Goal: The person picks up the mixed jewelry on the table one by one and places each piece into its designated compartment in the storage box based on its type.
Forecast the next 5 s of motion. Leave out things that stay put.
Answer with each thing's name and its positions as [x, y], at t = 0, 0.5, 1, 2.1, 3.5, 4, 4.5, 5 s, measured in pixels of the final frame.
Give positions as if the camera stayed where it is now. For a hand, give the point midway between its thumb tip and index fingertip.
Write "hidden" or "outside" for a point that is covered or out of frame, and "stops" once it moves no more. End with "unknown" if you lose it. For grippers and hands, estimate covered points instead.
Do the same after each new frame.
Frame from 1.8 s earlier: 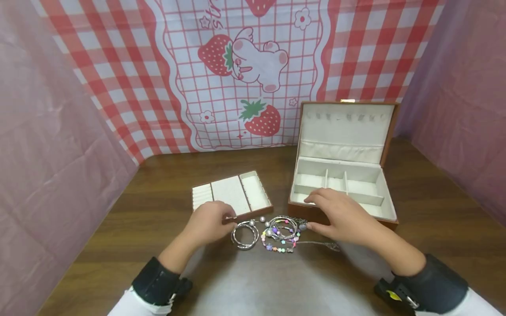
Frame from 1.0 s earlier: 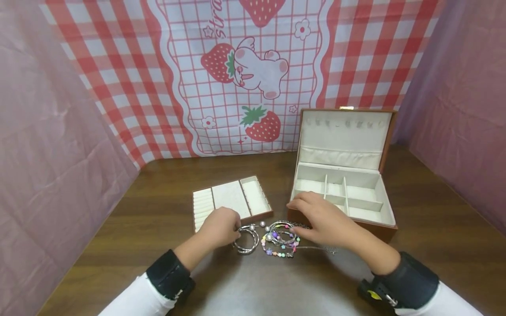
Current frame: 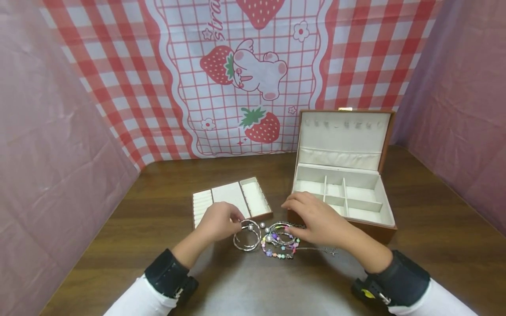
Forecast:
twisted silver open bangle: [248, 233] [251, 220] [251, 200] [274, 191] [283, 196] [297, 185] [313, 173] [334, 162]
left hand: [245, 223] [246, 210] [244, 192] [266, 184] [278, 189] [281, 193] [282, 195] [283, 197]
right hand: [288, 218] [290, 214] [288, 206] [290, 184] [295, 187] [308, 177] [326, 165] [349, 155]

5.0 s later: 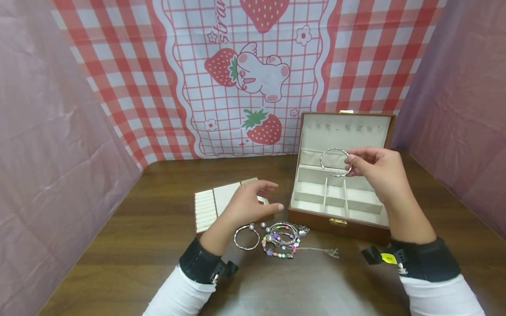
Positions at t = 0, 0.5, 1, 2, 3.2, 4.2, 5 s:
twisted silver open bangle: [335, 162] [356, 155] [366, 157] [364, 157] [363, 190] [362, 196] [363, 199]
left hand: [285, 197] [288, 196] [295, 190] [302, 200] stops
right hand: [349, 156] [372, 150] [381, 152] [373, 149] [367, 183] [365, 187] [366, 182]

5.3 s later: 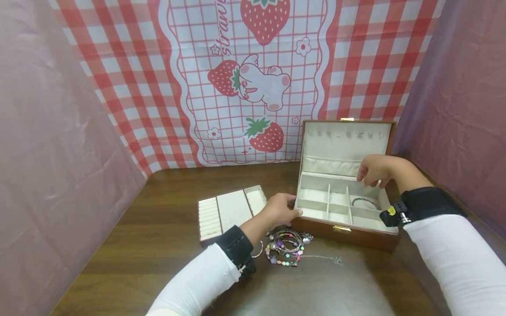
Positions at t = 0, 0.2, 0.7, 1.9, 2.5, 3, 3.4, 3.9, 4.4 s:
left hand: [303, 205] [303, 205] [303, 205] [279, 195] [276, 201] [274, 204] [274, 208] [273, 213] [265, 214]
right hand: [363, 184] [359, 182] [351, 181] [327, 198] [317, 208] [313, 213] [310, 217] [299, 226] [286, 229]

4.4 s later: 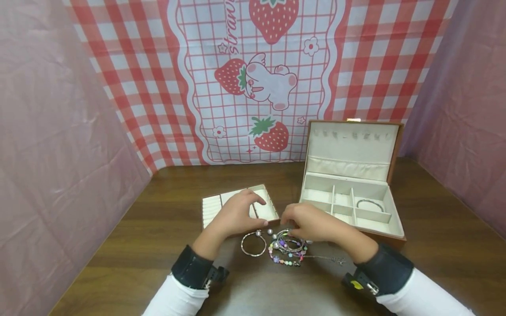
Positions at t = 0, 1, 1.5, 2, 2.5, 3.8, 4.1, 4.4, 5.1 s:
double silver bangle with ball ends: [290, 241] [291, 243] [291, 241] [288, 238] [284, 226] [271, 197] [268, 194] [268, 192] [270, 189]
left hand: [270, 213] [252, 205] [253, 206] [254, 206] [256, 208] [263, 197] [261, 195] [261, 194] [264, 192]
right hand: [290, 229] [287, 234] [286, 231] [285, 226] [284, 212] [283, 185] [282, 186] [282, 187] [284, 190]

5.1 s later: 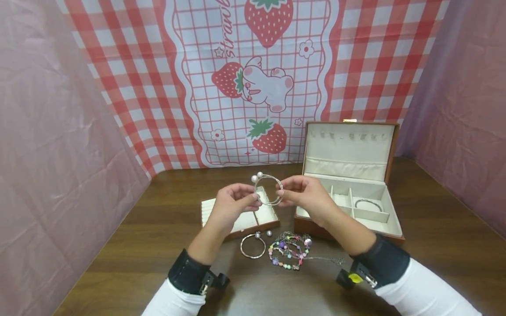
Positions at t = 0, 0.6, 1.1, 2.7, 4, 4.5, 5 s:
double silver bangle with ball ends: [268, 190] [292, 181] [301, 175] [324, 176] [319, 195] stops
left hand: [262, 193] [285, 200] [300, 204] [305, 207] stops
right hand: [282, 191] [305, 180] [314, 172] [330, 166] [321, 186] unknown

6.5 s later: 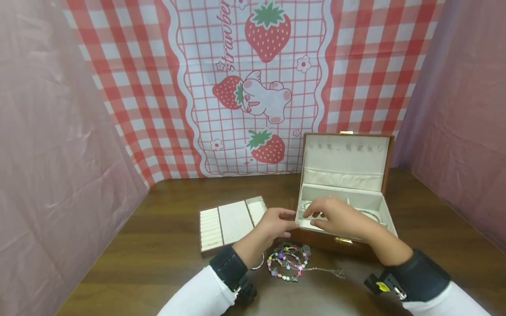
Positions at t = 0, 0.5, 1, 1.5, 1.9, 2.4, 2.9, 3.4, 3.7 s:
left hand: [302, 218] [294, 216] [290, 218] [293, 230] [289, 231] [286, 249] [283, 255] [281, 252] [283, 243]
right hand: [312, 219] [312, 226] [312, 228] [310, 232] [305, 231] [297, 233] [296, 236] stops

